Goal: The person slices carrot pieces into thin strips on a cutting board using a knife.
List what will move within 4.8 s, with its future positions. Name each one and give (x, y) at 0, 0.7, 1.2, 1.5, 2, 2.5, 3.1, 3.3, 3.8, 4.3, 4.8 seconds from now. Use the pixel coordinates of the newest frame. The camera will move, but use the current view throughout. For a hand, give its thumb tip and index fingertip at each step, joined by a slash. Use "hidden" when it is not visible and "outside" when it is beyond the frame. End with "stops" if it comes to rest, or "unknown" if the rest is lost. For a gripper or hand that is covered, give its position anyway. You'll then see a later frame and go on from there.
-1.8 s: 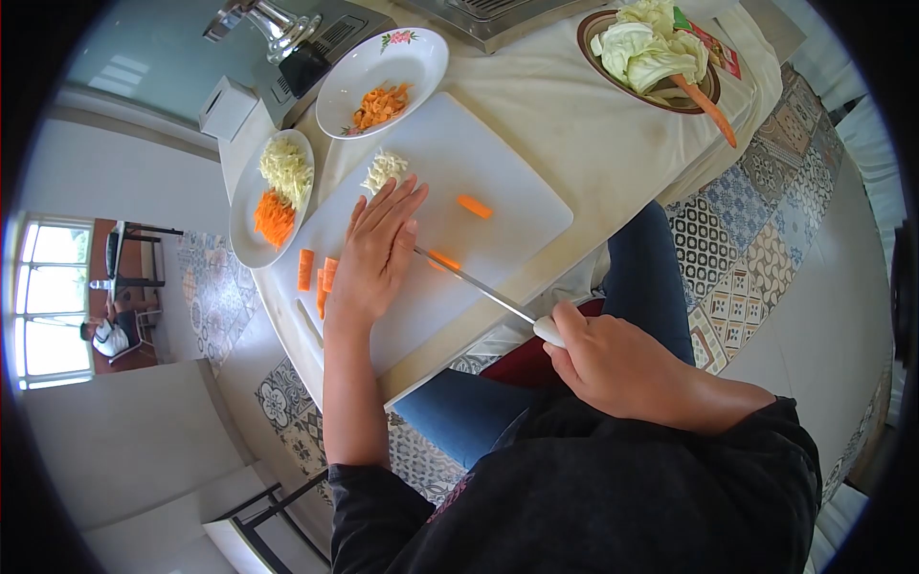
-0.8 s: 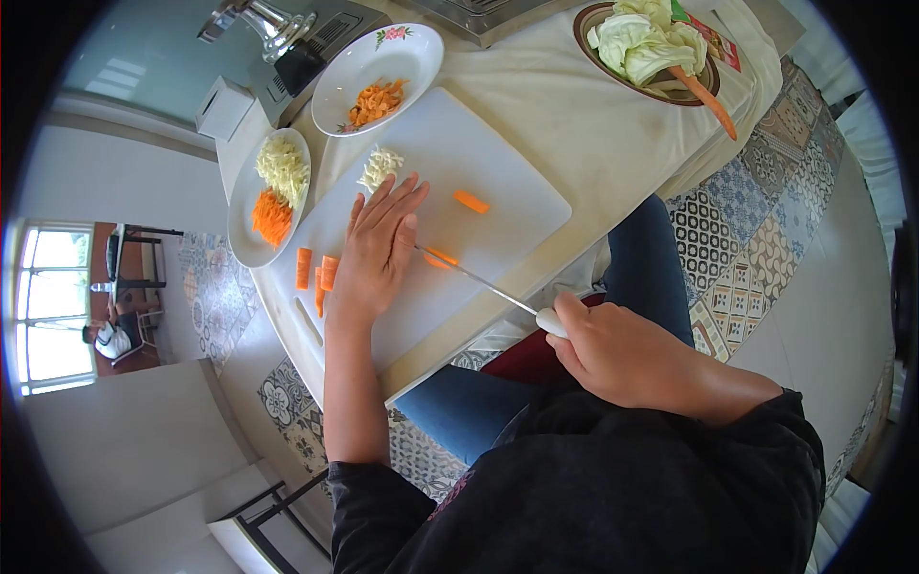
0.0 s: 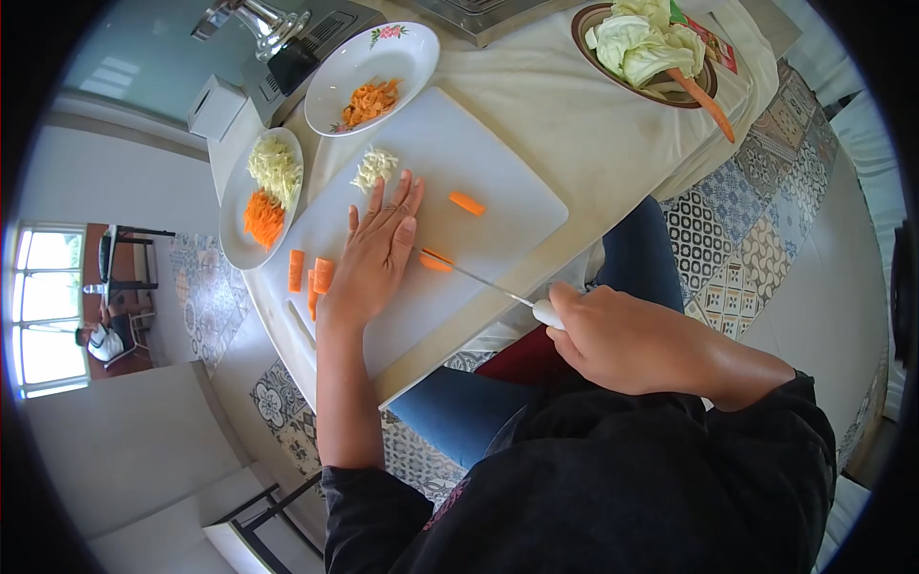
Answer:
white-handled kitchen knife: (497, 288) (496, 289) (496, 290) (493, 295) (494, 294) (494, 289) (494, 291) (492, 294) (500, 282) (502, 270) (498, 277)
right hand: (554, 333)/(572, 317) (558, 336)/(575, 319) (555, 340)/(577, 325) (550, 342)/(571, 327) (550, 340)/(571, 325) (556, 332)/(576, 315) (561, 334)/(576, 319) (561, 340)/(577, 329) (564, 328)/(582, 316) (568, 320)/(587, 308) (565, 328)/(585, 316)

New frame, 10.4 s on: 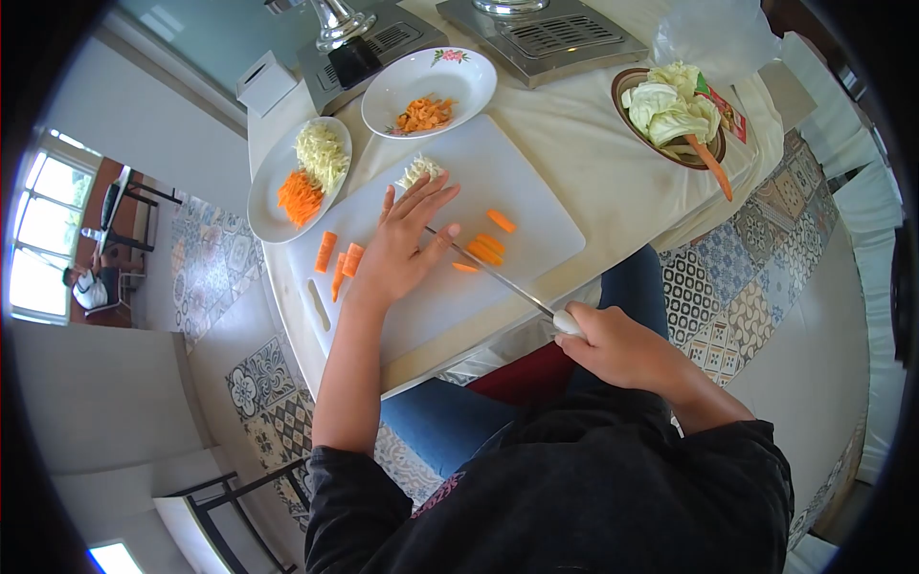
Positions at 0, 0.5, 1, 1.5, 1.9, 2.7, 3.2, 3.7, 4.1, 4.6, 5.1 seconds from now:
white-handled kitchen knife: (508, 284) (526, 283) (518, 274) (516, 270) (517, 262) (507, 286) (499, 286) (488, 282) (494, 285) (474, 273) (494, 281)
carrot piece: (465, 267) (465, 267) (465, 267) (463, 271) (456, 267) (456, 283) (465, 270) stops
left hand: (454, 227)/(455, 187) (465, 254)/(473, 247) (424, 225)/(431, 212) (454, 274)/(455, 262) (441, 266)/(442, 255) (452, 289)/(454, 272) (470, 286)/(465, 279) (472, 284)/(468, 279) (470, 284)/(467, 279) (469, 285)/(465, 279) (465, 287)/(457, 265)
right hand: (560, 336)/(577, 334) (578, 330)/(589, 320) (572, 330)/(586, 321) (566, 330)/(583, 326) (562, 325)/(579, 316) (562, 347)/(572, 333) (561, 345)/(537, 289) (561, 355)/(527, 298) (577, 363)/(536, 305) (556, 346)/(513, 292) (569, 334)/(520, 296)

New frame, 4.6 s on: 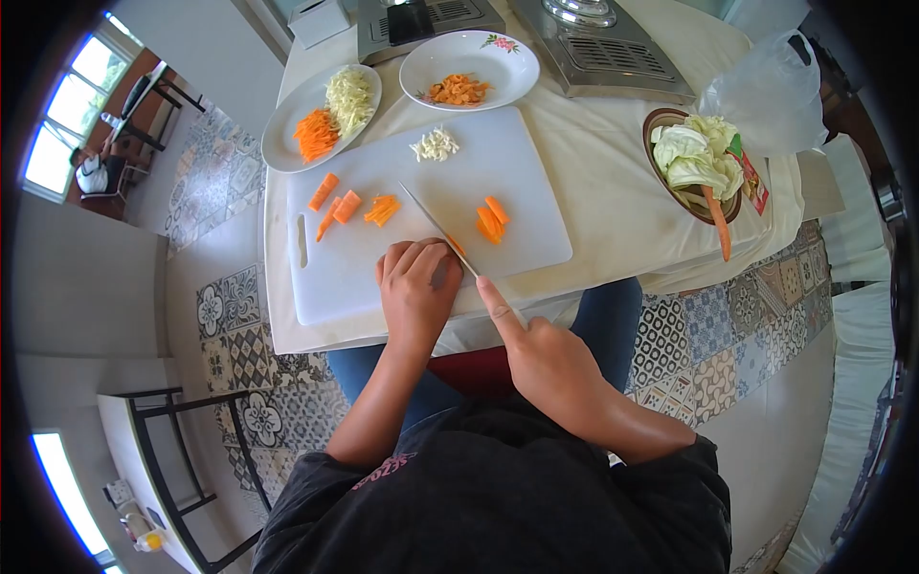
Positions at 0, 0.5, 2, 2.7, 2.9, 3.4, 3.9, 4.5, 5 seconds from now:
white-handled kitchen knife: (457, 251) (473, 264) (461, 257) (473, 267) (459, 258) (475, 263) (490, 250) stops
left hand: (450, 261)/(447, 255) (445, 263)/(443, 238) (448, 258)/(443, 250) (448, 258)/(443, 250) (444, 260)/(439, 252) (440, 259)/(436, 252) (441, 264)/(444, 251) (448, 258)/(451, 236) (444, 262)/(451, 239)
right hand: (515, 344)/(488, 279) (531, 336)/(494, 285) (520, 344)/(498, 283) (539, 362)/(509, 292) (523, 352)/(493, 290) (526, 333)/(508, 275) (538, 330)/(527, 269) (541, 337)/(529, 274) (540, 338)/(530, 275)

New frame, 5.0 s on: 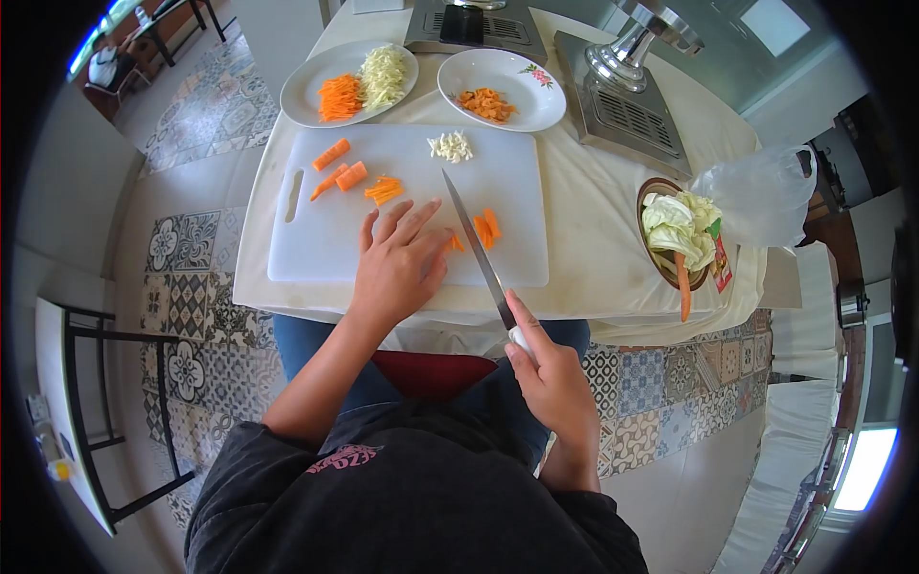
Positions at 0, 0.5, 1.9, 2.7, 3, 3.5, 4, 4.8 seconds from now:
white-handled kitchen knife: (484, 263) (480, 265) (464, 265) (458, 257) stops
left hand: (431, 257)/(445, 237) (433, 254)/(441, 231) (431, 246)/(436, 237) (429, 247)/(432, 240) (430, 247)/(435, 239) (430, 247)/(433, 239) (431, 247)/(434, 239) (426, 247)/(426, 240)
right hand: (509, 348)/(515, 289) (508, 352)/(512, 293) (488, 343)/(488, 283) (489, 342)/(485, 284) (496, 340)/(490, 281) (498, 340)/(492, 281) (501, 339)/(492, 279) (495, 336)/(484, 283)

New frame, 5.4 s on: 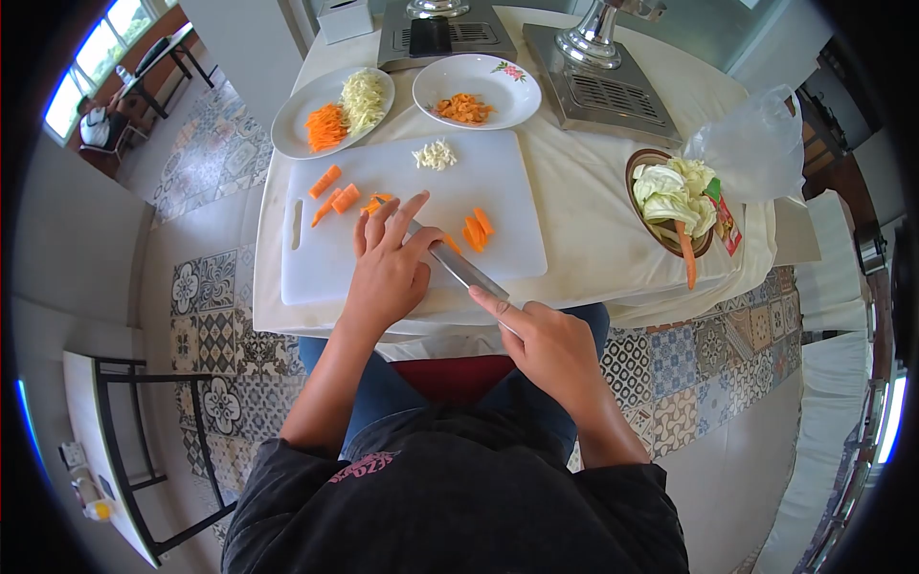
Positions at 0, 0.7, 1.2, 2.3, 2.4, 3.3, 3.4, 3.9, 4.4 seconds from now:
white-handled kitchen knife: (462, 268) (535, 248) (532, 246) (520, 255) (510, 254) (449, 275) (448, 273) (437, 269) (455, 268)
carrot piece: hidden (441, 246) (418, 228) (431, 256) (431, 258) (424, 256) (424, 255) (426, 256) (431, 253)
left hand: (410, 264)/(437, 238) (424, 257)/(437, 234) (413, 234)/(411, 226) (417, 256)/(427, 251) (414, 256)/(426, 250) (421, 282)/(422, 262) stops
right hand: (509, 329)/(478, 289) (569, 344)/(568, 295) (565, 347)/(563, 298) (560, 352)/(556, 303) (554, 353)/(548, 303) (505, 353)/(482, 294) (504, 355)/(481, 297) (500, 347)/(471, 295) (521, 339)/(494, 288)

